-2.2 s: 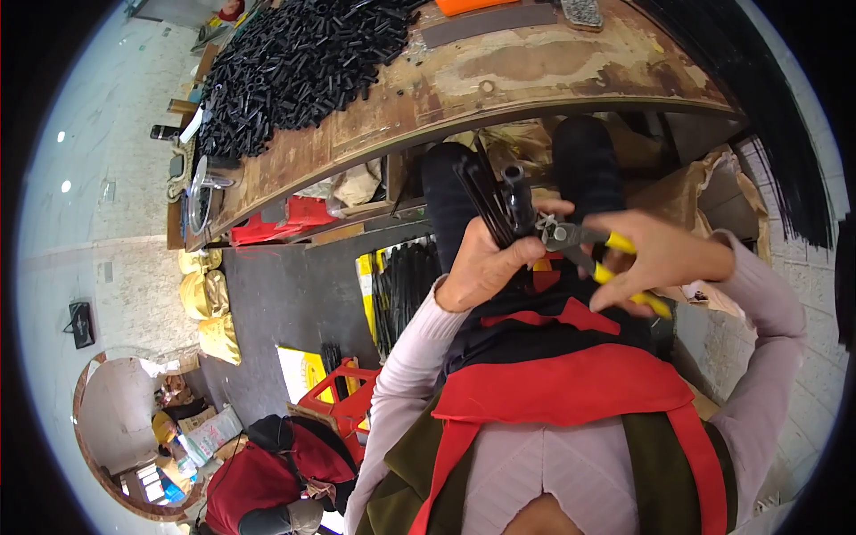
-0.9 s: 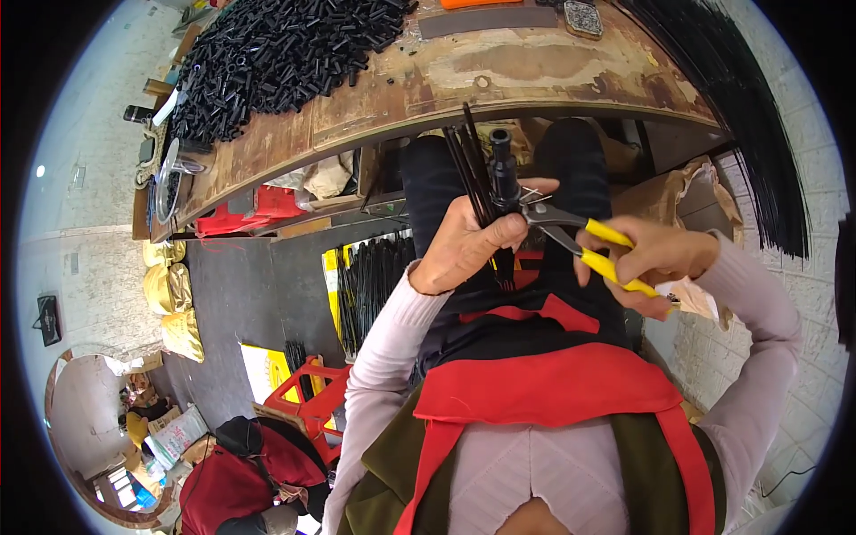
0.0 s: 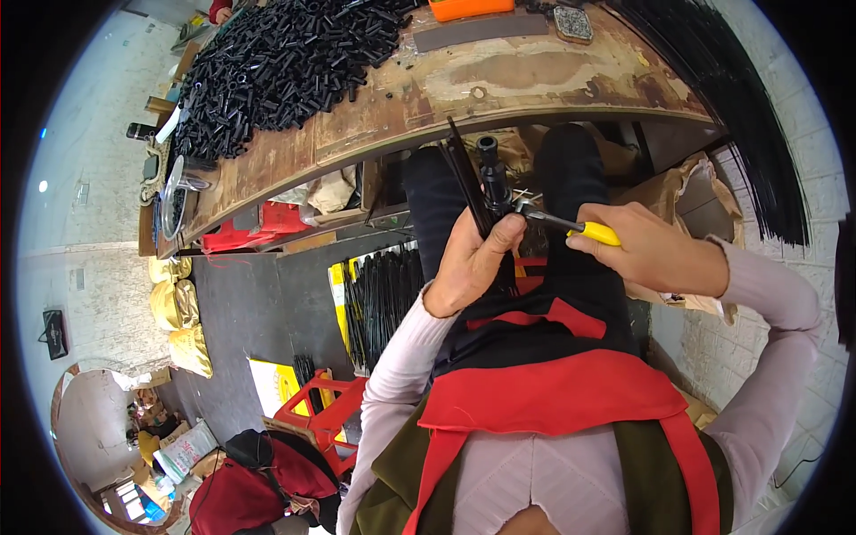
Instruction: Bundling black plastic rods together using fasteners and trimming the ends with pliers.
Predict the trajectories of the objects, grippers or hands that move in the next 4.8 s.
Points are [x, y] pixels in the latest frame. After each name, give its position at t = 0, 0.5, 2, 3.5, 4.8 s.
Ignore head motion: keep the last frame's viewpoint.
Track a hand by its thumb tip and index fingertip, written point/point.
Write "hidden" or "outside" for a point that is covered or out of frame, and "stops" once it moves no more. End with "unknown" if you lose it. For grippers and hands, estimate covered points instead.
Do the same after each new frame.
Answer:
yellow-handled pliers: [578, 226] [601, 221] [584, 241] [578, 224] [568, 213]
bundle of black rods: [488, 203] [506, 194] [487, 205] [491, 192] [496, 184]
left hand: [515, 213]/[518, 230] [537, 213]/[532, 211] [525, 222]/[517, 220] [537, 213]/[545, 192] [536, 191]/[529, 184]
right hand: [573, 243]/[588, 240] [593, 234]/[624, 245] [596, 292]/[582, 251] [600, 268]/[589, 249] [567, 230]/[567, 239]

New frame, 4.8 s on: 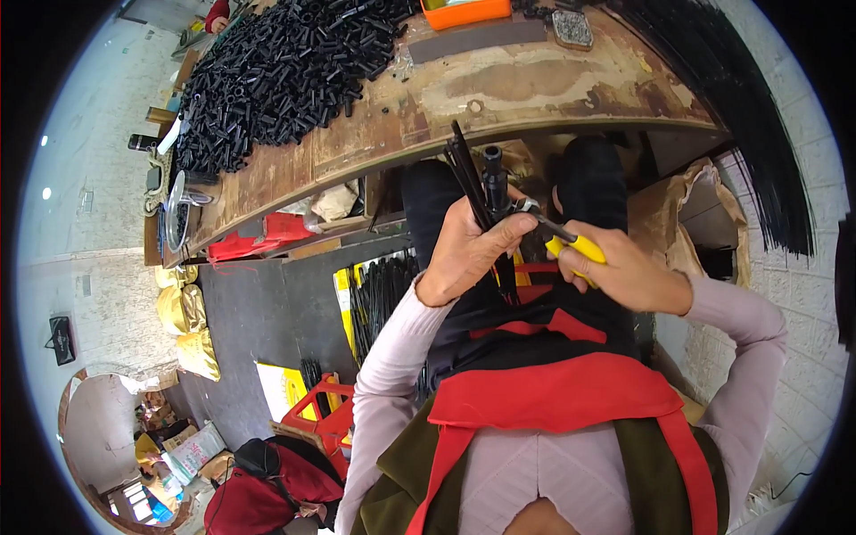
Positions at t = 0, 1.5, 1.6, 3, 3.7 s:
yellow-handled pliers: [563, 237] [564, 29] [566, 27] [578, 213] [572, 226]
bundle of black rods: [490, 211] [468, 207] [467, 208] [472, 233] [471, 229]
left hand: [529, 218]/[523, 209] [498, 198]/[503, 190] [499, 199]/[503, 191] [466, 236]/[514, 198] [479, 229]/[515, 194]
right hand: [561, 255]/[563, 262] [574, 40]/[574, 33] [574, 40]/[575, 32] [520, 236]/[521, 219] [521, 229]/[523, 215]

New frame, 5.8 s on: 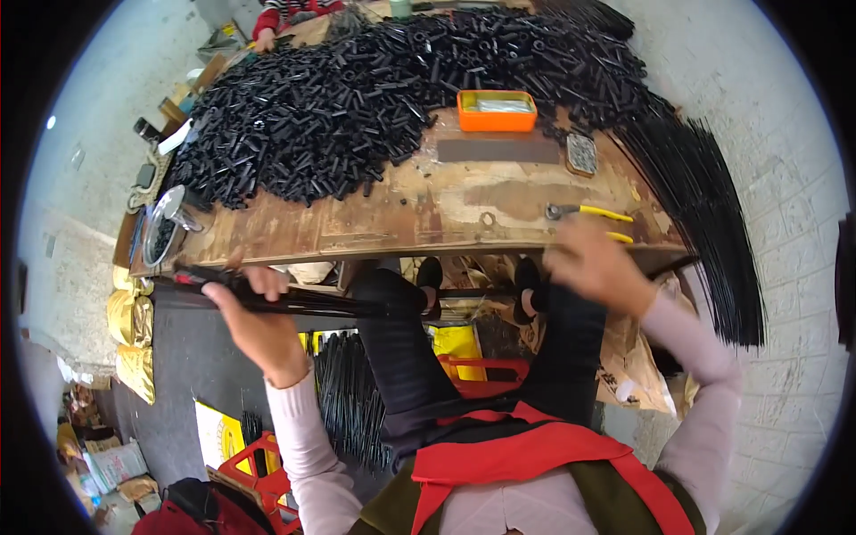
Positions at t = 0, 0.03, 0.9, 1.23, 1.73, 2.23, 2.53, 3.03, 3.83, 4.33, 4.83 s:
bundle of black rods: [321, 304] [321, 305] [512, 370] [522, 332] [510, 339] [512, 348] [523, 350] [524, 368] [512, 357] [501, 310] [506, 290]
left hand: [205, 288]/[242, 254] [203, 293]/[239, 261] [464, 351]/[479, 357] [514, 308]/[524, 297] [514, 326]/[512, 302] [506, 340]/[498, 327] [519, 327]/[502, 322] [525, 356]/[509, 340] [506, 337]/[508, 333] [488, 284]/[481, 284] [507, 274]/[496, 266]
right hand: [557, 274]/[564, 257] [548, 309]/[552, 296] [511, 369]/[520, 348] [534, 333]/[540, 308] [521, 320]/[522, 310] [507, 348]/[511, 338] [525, 328]/[534, 315] [539, 362]/[542, 346] [522, 334]/[522, 322] [586, 196]/[573, 186] [588, 128]/[589, 122]

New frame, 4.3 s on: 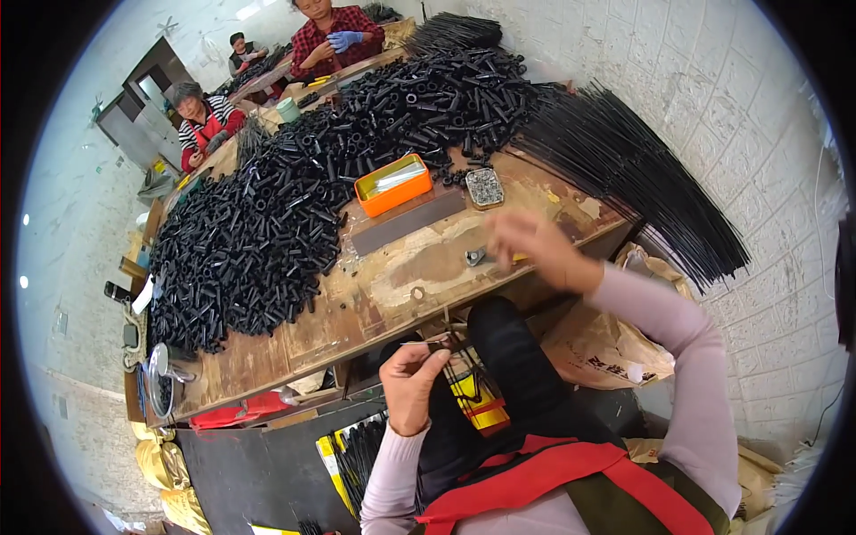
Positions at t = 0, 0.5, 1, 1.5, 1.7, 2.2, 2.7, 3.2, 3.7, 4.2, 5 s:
bundle of black rods: [461, 373] [458, 354] [467, 392] [481, 423] [478, 424] [476, 430] [474, 406] [482, 411] [479, 409] [486, 414] [495, 419]
small black plastic cap: hidden [488, 151] [487, 151] [470, 367] [468, 373] [460, 358] [467, 341] [482, 354] [475, 359] [481, 362] [497, 375]
left hand: [440, 355]/[434, 357] [453, 340]/[442, 337] [465, 374]/[453, 370] [490, 403]/[488, 362] [483, 403]/[486, 371] [480, 400]/[479, 361] [471, 378]/[471, 349] [483, 380]/[485, 358] [484, 376]/[480, 362] [489, 378]/[482, 366] [479, 384]/[492, 366]
right hand: [497, 237]/[483, 231] [489, 157]/[488, 151] [492, 152]/[486, 148] [485, 365]/[463, 357] [490, 372]/[466, 364] [479, 363]/[462, 353] [474, 335]/[465, 331] [488, 348]/[480, 344] [487, 356]/[481, 348] [500, 366]/[494, 353] [512, 384]/[503, 369]

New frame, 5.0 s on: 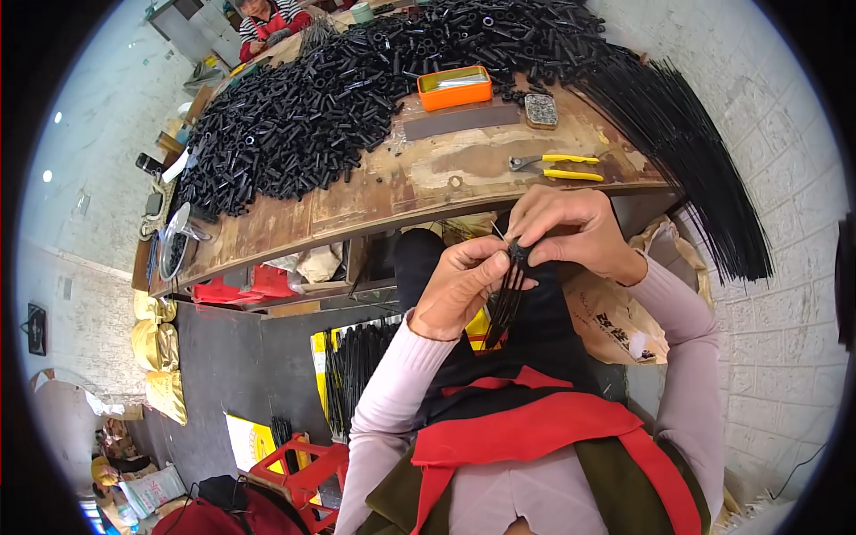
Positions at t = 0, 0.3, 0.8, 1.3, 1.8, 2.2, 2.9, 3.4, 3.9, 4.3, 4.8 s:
yellow-handled pliers: [554, 166] [554, 166] [554, 166] [554, 166] [554, 166] [554, 166] [553, 158] [555, 156] [514, 288] [503, 304] [531, 347]
bundle of black rods: [504, 297] [484, 287] [437, 269] [438, 271] [434, 272] [435, 274] [466, 248] [465, 254] [462, 314] [458, 332] [475, 355]
small black plastic cap: [518, 250] [478, 223] [391, 212] [401, 216] [391, 221] [395, 222] [451, 203] [451, 217] [444, 287] [445, 307] [468, 339]
left hand: [498, 255]/[513, 245] [485, 247]/[470, 229] [411, 228]/[394, 202] [420, 229]/[415, 205] [412, 231]/[403, 212] [412, 229]/[412, 206] [458, 208]/[460, 197] [473, 217]/[463, 211] [468, 291]/[475, 258] [473, 316]/[477, 273] [486, 355]/[504, 314]
right hand: [530, 263]/[526, 240] [490, 231]/[492, 187] [438, 273]/[438, 269] [438, 274]/[440, 272] [438, 279]/[441, 279] [434, 281]/[439, 280] [565, 195]/[564, 170] [560, 184]/[562, 160] [533, 284]/[499, 249] [525, 291]/[493, 262] [536, 377]/[529, 329]

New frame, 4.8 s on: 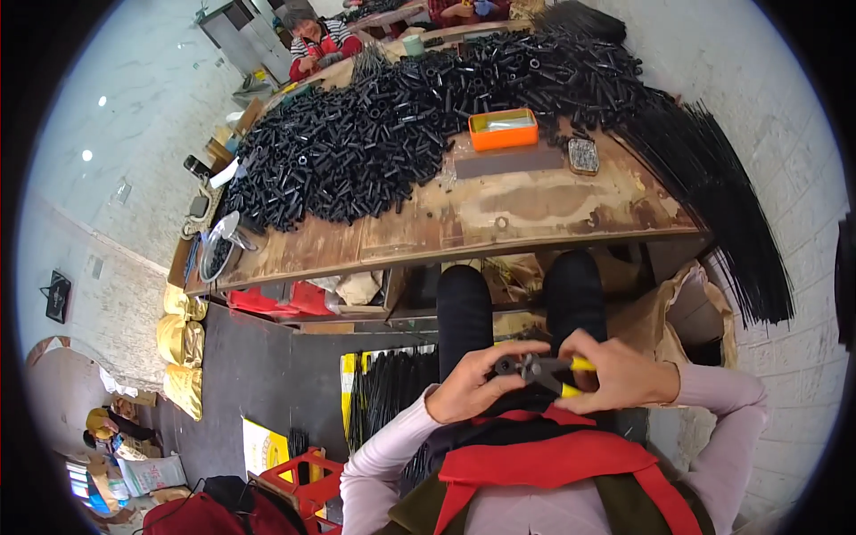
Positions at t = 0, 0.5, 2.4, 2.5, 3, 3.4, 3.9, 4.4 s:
yellow-handled pliers: [564, 374] [596, 345] [552, 314] [551, 311] [585, 192] [571, 140] [581, 116] [589, 185]
bundle of black rods: [510, 381] [522, 351] [504, 333] [506, 331] [482, 286] [506, 284] [510, 307] [503, 332]
small black plastic cap: [504, 365] [516, 335] [495, 303] [498, 302] [447, 250] [496, 257] [510, 279] [503, 282]
left hand: [520, 381]/[540, 344] [541, 358]/[553, 326] [512, 316]/[506, 312] [514, 316]/[508, 312] [446, 252]/[470, 236] [505, 255]/[519, 254] [519, 279]/[531, 272] [504, 286]/[524, 271]
right hand: [565, 405]/[562, 359] [576, 382]/[568, 348] [564, 335]/[563, 332] [562, 335]/[571, 344] [594, 225]/[592, 212] [588, 155]/[586, 151] [582, 140]/[587, 142] [570, 177]/[565, 181]

